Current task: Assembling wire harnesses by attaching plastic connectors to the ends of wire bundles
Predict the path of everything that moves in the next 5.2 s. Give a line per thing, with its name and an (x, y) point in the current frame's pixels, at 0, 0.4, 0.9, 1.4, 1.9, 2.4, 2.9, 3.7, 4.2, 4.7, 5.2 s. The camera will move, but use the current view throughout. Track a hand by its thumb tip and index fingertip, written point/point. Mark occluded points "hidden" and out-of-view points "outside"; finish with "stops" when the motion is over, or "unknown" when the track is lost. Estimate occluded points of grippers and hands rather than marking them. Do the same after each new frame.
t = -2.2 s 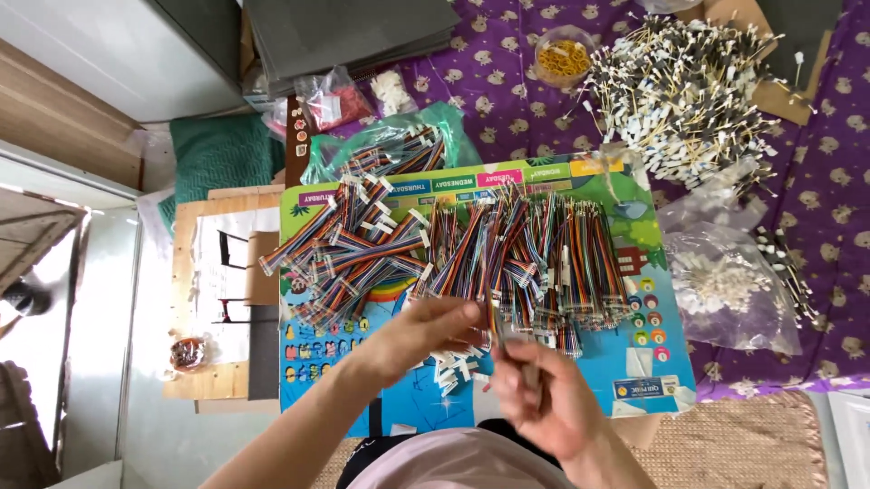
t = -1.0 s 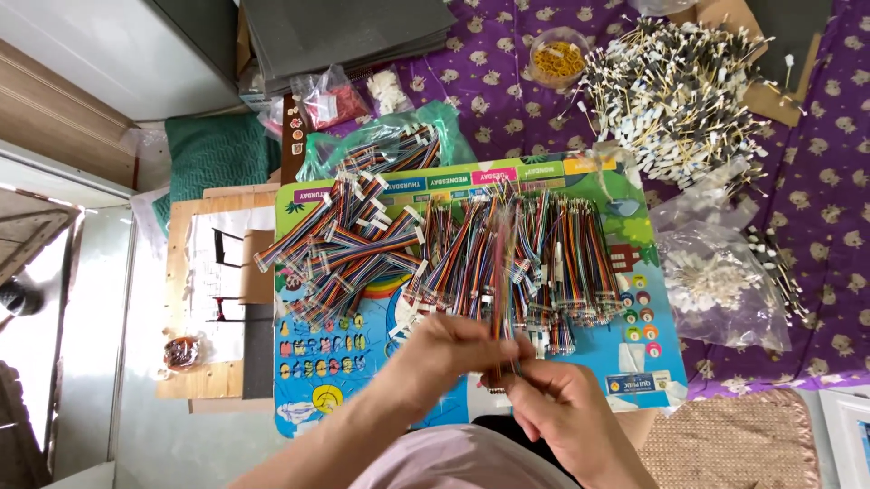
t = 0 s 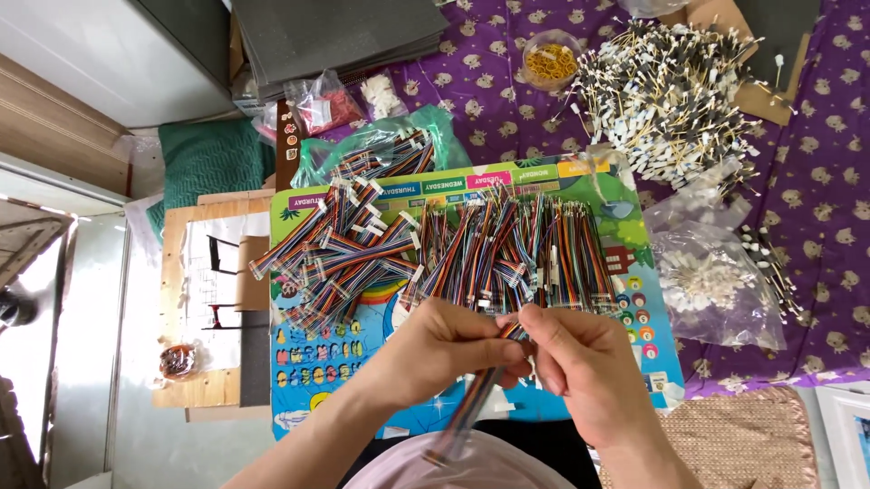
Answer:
multicolored ribbon wire bundle: (478, 387) (474, 399) (470, 401) (465, 400) (464, 400) (455, 389) (441, 411) (435, 416) (424, 405) (422, 405) (417, 403)
white plastic connector: hidden hidden hidden hidden hidden hidden (504, 362) (494, 383) (508, 387) stops
left hand: (520, 351)/(510, 377) (514, 361)/(523, 370) (512, 362)/(519, 371) (509, 364)/(510, 379) (505, 365)/(512, 373) (506, 351)/(511, 362) (495, 393)/(499, 407) (491, 409)/(496, 418) (487, 400)/(488, 412) (485, 406)/(482, 417) (486, 402)/(478, 417)
right hand: (530, 312)/(501, 324) (538, 322)/(540, 359) (529, 325)/(544, 362) (528, 327)/(555, 380) (532, 328)/(529, 365) (542, 323)/(503, 321) (511, 363)/(497, 331) (502, 396)/(487, 378) (513, 396)/(510, 377) (513, 396)/(508, 384) (509, 389)/(506, 379)

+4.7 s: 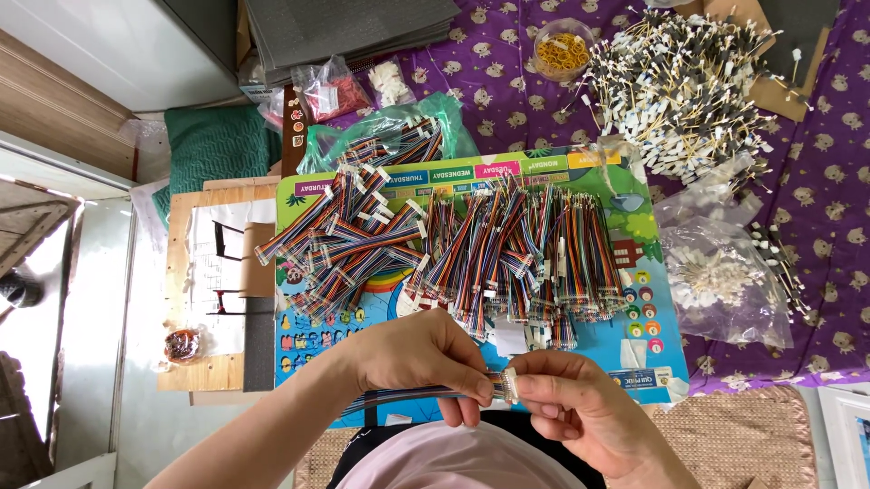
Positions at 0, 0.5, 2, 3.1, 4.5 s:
multicolored ribbon wire bundle: (426, 394) (421, 391) (415, 378) (371, 242) (371, 242)
white plastic connector: (511, 384) (507, 379) (496, 365) (426, 231) (426, 231)
left hand: (491, 396)/(487, 407) (492, 392)/(483, 407) (485, 370)/(470, 394) (472, 305)/(433, 285) (503, 303)/(512, 311)
right hand: (518, 387)/(513, 375) (514, 380)/(510, 370) (495, 368)/(496, 364) (521, 338)/(506, 342) (510, 395)/(519, 422)

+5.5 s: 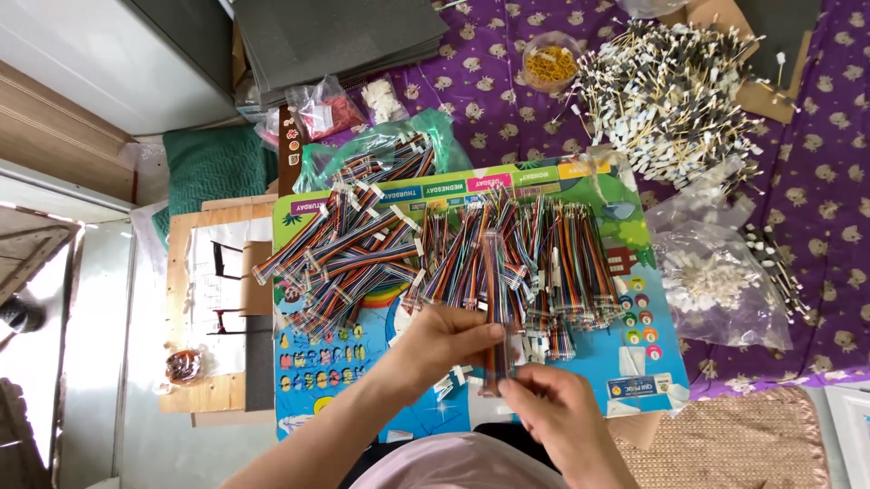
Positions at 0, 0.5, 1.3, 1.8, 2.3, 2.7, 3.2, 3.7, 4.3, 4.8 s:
multicolored ribbon wire bundle: (495, 315) (468, 273) (460, 291) stops
multicolored ribbon wire bundle: hidden (571, 265) (525, 285) (485, 322) (467, 338) (478, 399) (450, 392) (451, 418) (434, 424) (420, 413)
white plastic connector: hidden hidden hidden hidden hidden hidden hidden (511, 360) (496, 386) (506, 397)
left hand: (503, 334)/(507, 350) (469, 292)/(472, 294) (531, 342)/(521, 364) (488, 288)/(508, 284) (455, 266)/(478, 262) (520, 359)/(519, 379) (494, 339)/(500, 350) (503, 398)/(504, 410) (491, 414)/(491, 426) (483, 412)/(485, 425)
right hand: (504, 383)/(486, 402) (561, 303)/(586, 305) (558, 355)/(541, 379) (510, 393)/(506, 416) (495, 409)/(522, 450) (518, 323)/(510, 342) (550, 340)/(528, 302) (519, 364)/(512, 326) (505, 402)/(500, 376) (515, 399)/(508, 391)

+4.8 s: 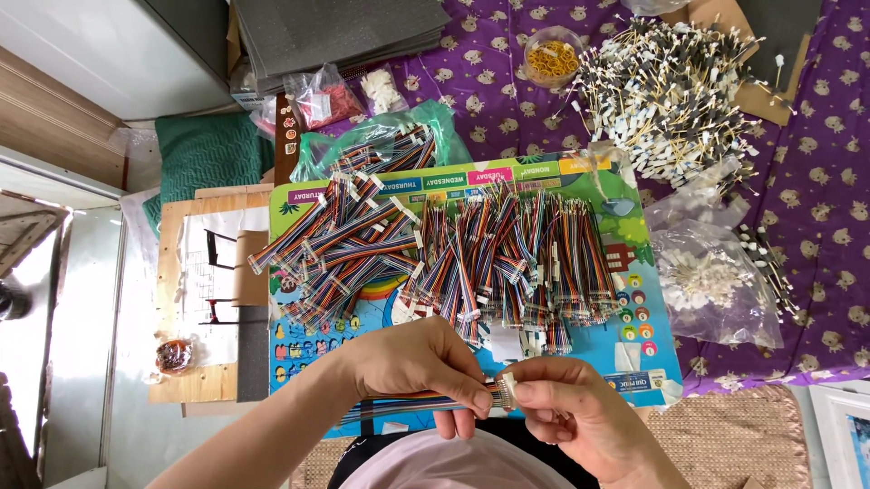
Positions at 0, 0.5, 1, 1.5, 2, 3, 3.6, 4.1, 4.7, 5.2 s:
multicolored ribbon wire bundle: (426, 402) (425, 401) (423, 400) (421, 400) (417, 395) (369, 248) stops
multicolored ribbon wire bundle: hidden hidden hidden hidden hidden hidden (578, 280) (569, 290) (531, 293) (485, 327)
white plastic connector: (510, 388) (508, 393) (505, 392) (504, 384) (495, 389) (424, 238) (425, 243) (425, 243) (425, 243) hidden
left hand: (487, 403)/(489, 416) (491, 408)/(484, 418) (489, 409)/(478, 419) (493, 396)/(482, 422) (484, 401)/(455, 424) (400, 243)/(395, 255) (498, 324)/(509, 323) (539, 350)/(542, 359) (534, 349)/(544, 359) (467, 248)/(488, 247)
right hand: (517, 391)/(510, 383) (513, 394)/(507, 385) (509, 395)/(505, 391) (502, 391)/(503, 385) (488, 398)/(492, 396) (571, 311)/(576, 313) (614, 321)/(606, 329) (533, 370)/(523, 388) (528, 385)/(530, 413) (510, 409)/(491, 428)

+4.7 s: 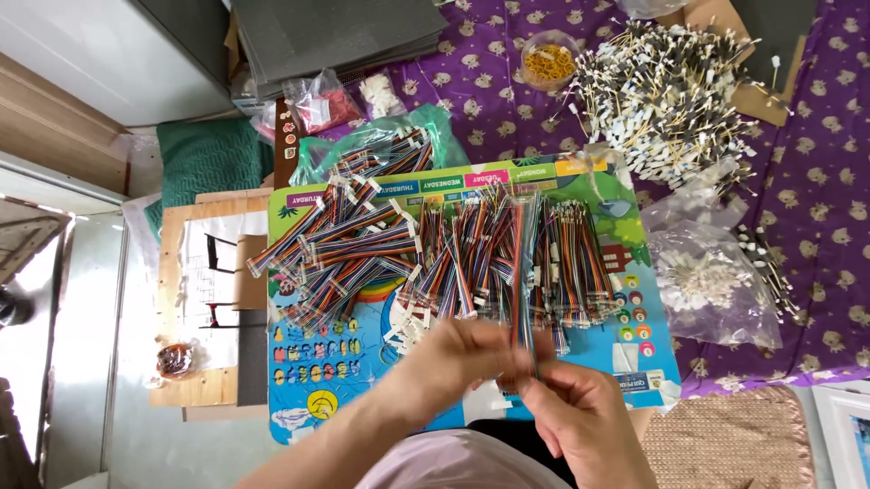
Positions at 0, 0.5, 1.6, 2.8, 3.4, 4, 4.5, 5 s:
multicolored ribbon wire bundle: (523, 292) (477, 325) (481, 398) (464, 394) (430, 400) (431, 402) (431, 407) (425, 397)
left hand: (525, 347)/(536, 357) (458, 247)/(480, 246) (531, 368)/(531, 378) (503, 366)/(515, 379) (498, 401)/(498, 417) (503, 408)/(491, 424) (504, 416)/(488, 429) (511, 389)/(495, 414)
right hand: (521, 383)/(524, 411) (504, 407)/(485, 426) (550, 334)/(525, 351) (522, 374)/(515, 378) (531, 384)/(514, 370) (531, 397)/(512, 381) (526, 401)/(518, 394) (522, 384)/(516, 376)

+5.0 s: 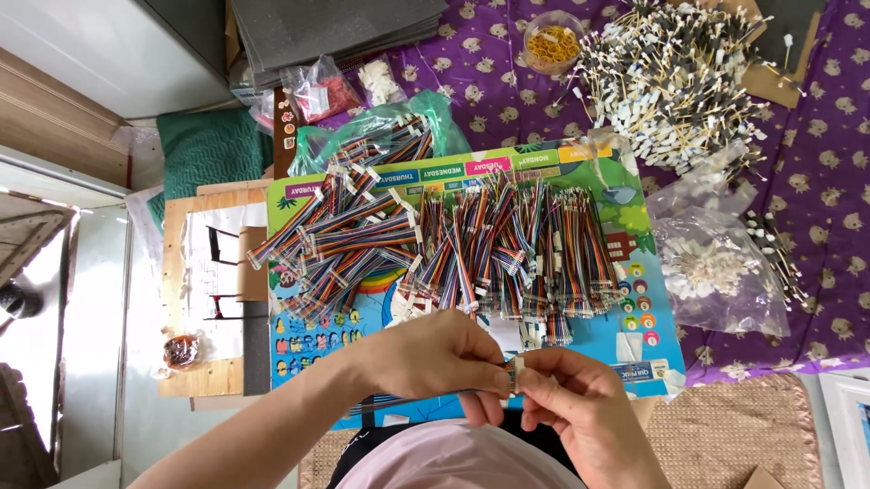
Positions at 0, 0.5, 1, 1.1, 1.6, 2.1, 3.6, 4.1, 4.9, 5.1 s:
multicolored ribbon wire bundle: (424, 393) (422, 379) (429, 344) (430, 344) (351, 231) stops
multicolored ribbon wire bundle: hidden hidden hidden hidden hidden (591, 258) (470, 321) (480, 386) (470, 392) (468, 392)
white plastic connector: (518, 374) (507, 372) (518, 357) (518, 358) (407, 220) stops
left hand: (512, 383)/(496, 409) (497, 379)/(466, 408) (493, 361)/(479, 356) (492, 359)/(481, 359) (421, 263)/(435, 253) (485, 302)/(490, 305) (465, 250)/(488, 247) (516, 355)/(523, 362) stops
right hand: (524, 377)/(518, 369) (505, 376)/(507, 376) (523, 362)/(519, 352) (523, 363)/(519, 352) (572, 315)/(567, 316) (610, 305)/(620, 316) (481, 405)/(521, 458) (535, 312)/(554, 379) (520, 321)/(507, 339) (533, 312)/(503, 342)

